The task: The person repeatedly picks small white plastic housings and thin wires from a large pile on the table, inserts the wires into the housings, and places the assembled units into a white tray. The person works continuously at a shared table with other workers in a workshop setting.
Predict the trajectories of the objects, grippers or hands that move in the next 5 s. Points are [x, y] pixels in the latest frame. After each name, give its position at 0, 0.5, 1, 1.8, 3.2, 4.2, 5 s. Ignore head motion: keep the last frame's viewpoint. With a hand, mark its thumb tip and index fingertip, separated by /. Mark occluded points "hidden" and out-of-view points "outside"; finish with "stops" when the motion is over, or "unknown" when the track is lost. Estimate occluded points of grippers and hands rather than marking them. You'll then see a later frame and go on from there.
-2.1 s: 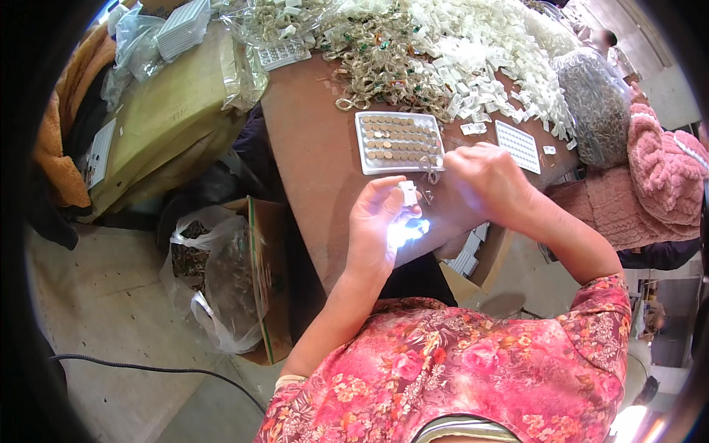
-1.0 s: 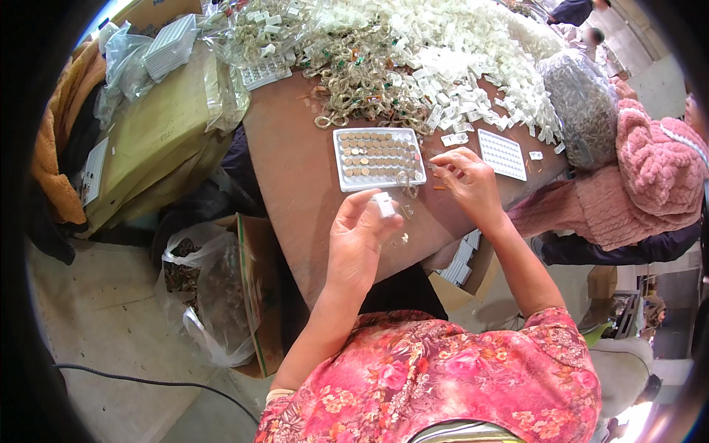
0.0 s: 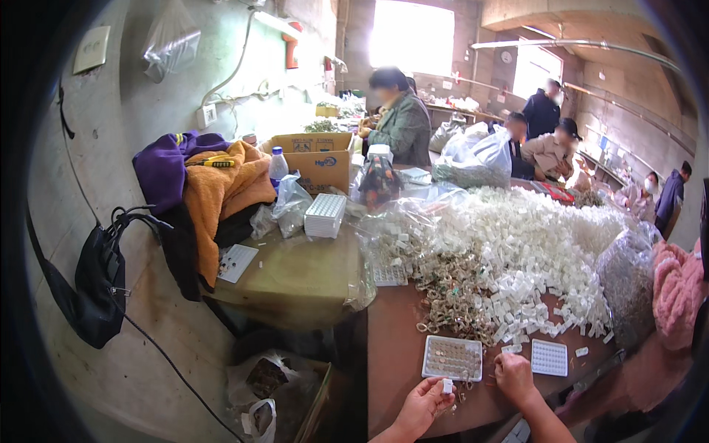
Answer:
white plastic battery housing with LED wire: [446, 387] [444, 385] [441, 386] [441, 387] [441, 397] [449, 403] [445, 401]
left hand: [436, 384]/[442, 379] [433, 383]/[440, 380] [431, 381]/[438, 378] [431, 382]/[439, 377] [435, 382]/[443, 384] [449, 388]/[452, 394] [441, 385]/[447, 391]
right hand: [498, 366]/[498, 366] [494, 361]/[496, 359] [499, 356]/[497, 353] [503, 351]/[497, 355] [450, 390]/[448, 385] [456, 385]/[455, 391] [459, 387]/[452, 388]

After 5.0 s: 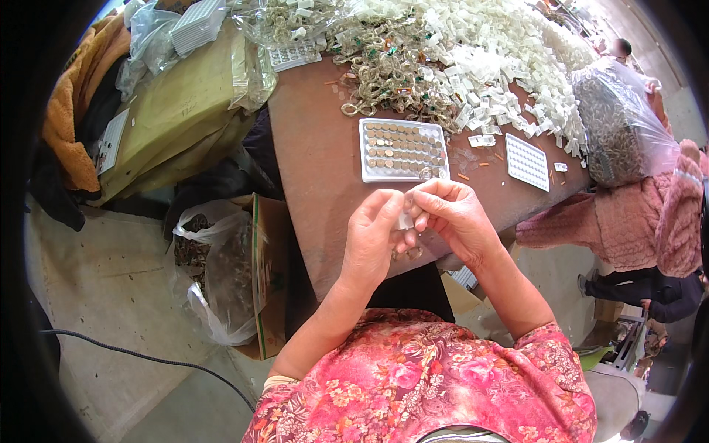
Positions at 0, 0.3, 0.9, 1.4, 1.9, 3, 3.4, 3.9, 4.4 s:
white plastic battery housing with LED wire: [405, 219] [405, 219] [405, 218] [408, 217] [407, 220] [412, 208] [415, 208] [414, 209] [408, 207]
right hand: [422, 195]/[411, 197] [422, 196]/[412, 197] [423, 193]/[412, 196] [423, 198]/[419, 201] [460, 196]/[464, 191] [431, 201]/[432, 197] [433, 205]/[434, 203] [430, 205]/[432, 199] [423, 207]/[424, 203]

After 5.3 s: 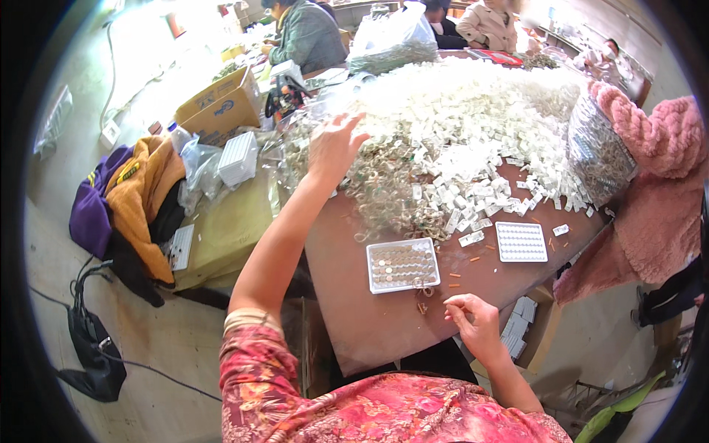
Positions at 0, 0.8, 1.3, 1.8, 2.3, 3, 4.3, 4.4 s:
white hinged plastic battery housing: hidden hidden hidden [484, 188] [493, 231] [487, 270] [376, 315] [377, 316]
coiled LED wire with green circuit board: hidden [384, 111] [431, 175] [432, 170] [443, 172] hidden [423, 312] [421, 311]
left hand: [365, 136]/[361, 114] [387, 113]/[383, 115] [423, 164]/[417, 164] [434, 174]/[427, 171] [444, 172]/[436, 172] [478, 282]/[481, 275] [381, 317]/[383, 300] [382, 317]/[381, 299]
right hand: [450, 308]/[449, 303] [440, 163]/[440, 159] [427, 161]/[429, 153] [479, 189]/[483, 180] [499, 232]/[503, 225] [486, 278]/[494, 270] [425, 306]/[427, 300] [422, 305]/[424, 300]

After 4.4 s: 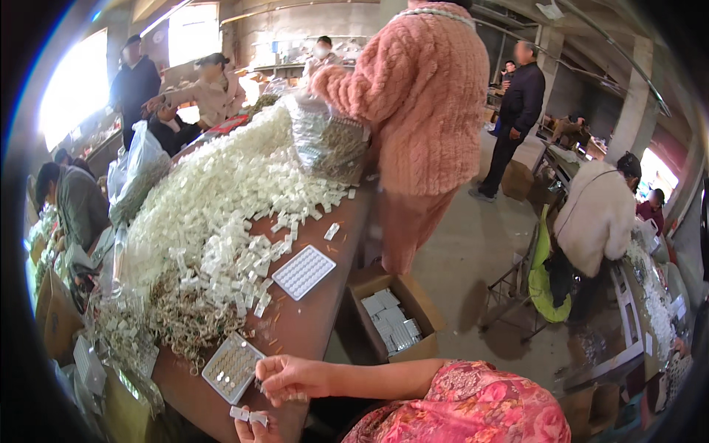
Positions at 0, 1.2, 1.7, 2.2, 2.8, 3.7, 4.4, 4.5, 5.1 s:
white hinged plastic battery housing: [253, 416] [263, 392] [268, 395] [266, 393] [254, 399] [256, 404] [246, 396] [247, 396] [250, 391]
coiled LED wire with green circuit board: [266, 389] [302, 394] [308, 402] [306, 399] [306, 406] [293, 398] [281, 416] [283, 410] [284, 406]
figure-eight coil of thin wire: [258, 369] [258, 369] [258, 369] [258, 369] [258, 369] [258, 369] [254, 373] [257, 384] [258, 382]
left hand: [253, 415]/[244, 402] [273, 401]/[264, 398] [280, 403]/[267, 401] [272, 402]/[263, 401] [260, 404]/[255, 408] [259, 414]/[256, 414] [242, 405]/[243, 399] [241, 404]/[242, 398] [246, 400]/[246, 394]
right hand: [260, 384]/[261, 379] [273, 394]/[277, 393] [275, 400]/[284, 398] [273, 386]/[277, 393] [298, 414]/[293, 407] [282, 410]/[282, 410] [257, 363]/[258, 361] [262, 377]/[261, 375] [236, 324]/[229, 333]

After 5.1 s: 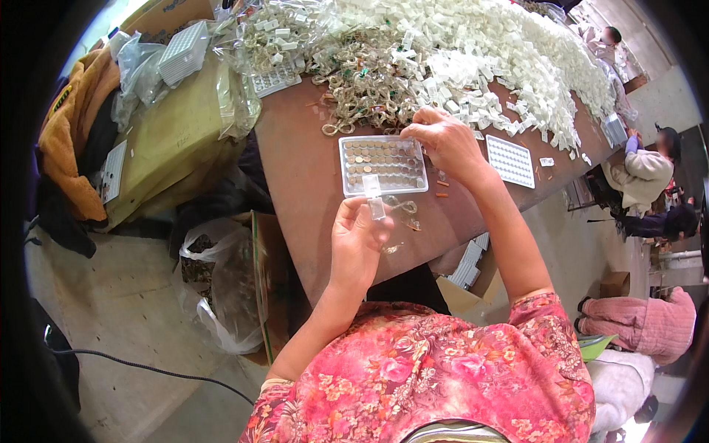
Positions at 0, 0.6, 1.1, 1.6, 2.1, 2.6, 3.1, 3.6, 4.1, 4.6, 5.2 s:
white hinged plastic battery housing: [374, 203] [380, 203] [383, 202] [385, 202] [386, 197] [389, 202] [385, 203] [387, 203] [388, 203] [391, 204] [383, 204]
button cell battery: hidden [416, 154] [425, 157] [413, 172] [385, 202] [385, 205] hidden hidden hidden hidden hidden
button cell battery: hidden hidden hidden hidden hidden hidden [419, 173] [418, 171] [415, 176] [392, 205] [382, 202]
left hand: [360, 206]/[365, 200] [366, 205]/[370, 199] [368, 205]/[372, 197] [371, 205]/[373, 197] [375, 208]/[379, 198] [375, 209]/[379, 199] [371, 204]/[375, 199] [371, 205]/[374, 198] [375, 205]/[376, 198] [380, 209]/[383, 203] [372, 206]/[376, 199]
right hand: [422, 136]/[407, 134] [424, 157]/[423, 153] [425, 160]/[426, 153] [421, 177]/[420, 168] [397, 209]/[392, 201] [399, 210]/[390, 195] [423, 178]/[424, 169] [425, 173]/[423, 164] [421, 178]/[424, 173] [402, 205]/[401, 196] [395, 215]/[390, 199]

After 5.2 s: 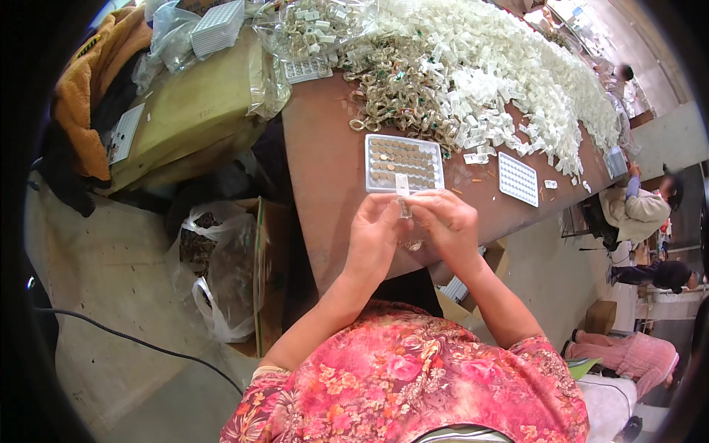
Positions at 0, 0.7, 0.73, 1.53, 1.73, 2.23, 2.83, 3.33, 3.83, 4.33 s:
white hinged plastic battery housing: [403, 202] [415, 215] [414, 215] [414, 222] [405, 206] [401, 209] [406, 209] [409, 209] stops
left hand: [392, 202]/[396, 196] [400, 204]/[417, 198] [398, 202]/[416, 197] [399, 208]/[413, 202] [393, 205]/[401, 196] [389, 207]/[394, 195] [393, 204]/[398, 195] [394, 204]/[403, 194] [402, 207]/[410, 199] [401, 205]/[412, 199]
right hand: [412, 214]/[411, 197] [417, 206]/[421, 192] [417, 209]/[419, 193] [423, 226]/[424, 208] [473, 200]/[474, 185] [475, 189]/[470, 181] [457, 188]/[459, 184] [436, 204]/[429, 196] [426, 220]/[408, 199] [426, 212]/[423, 198]

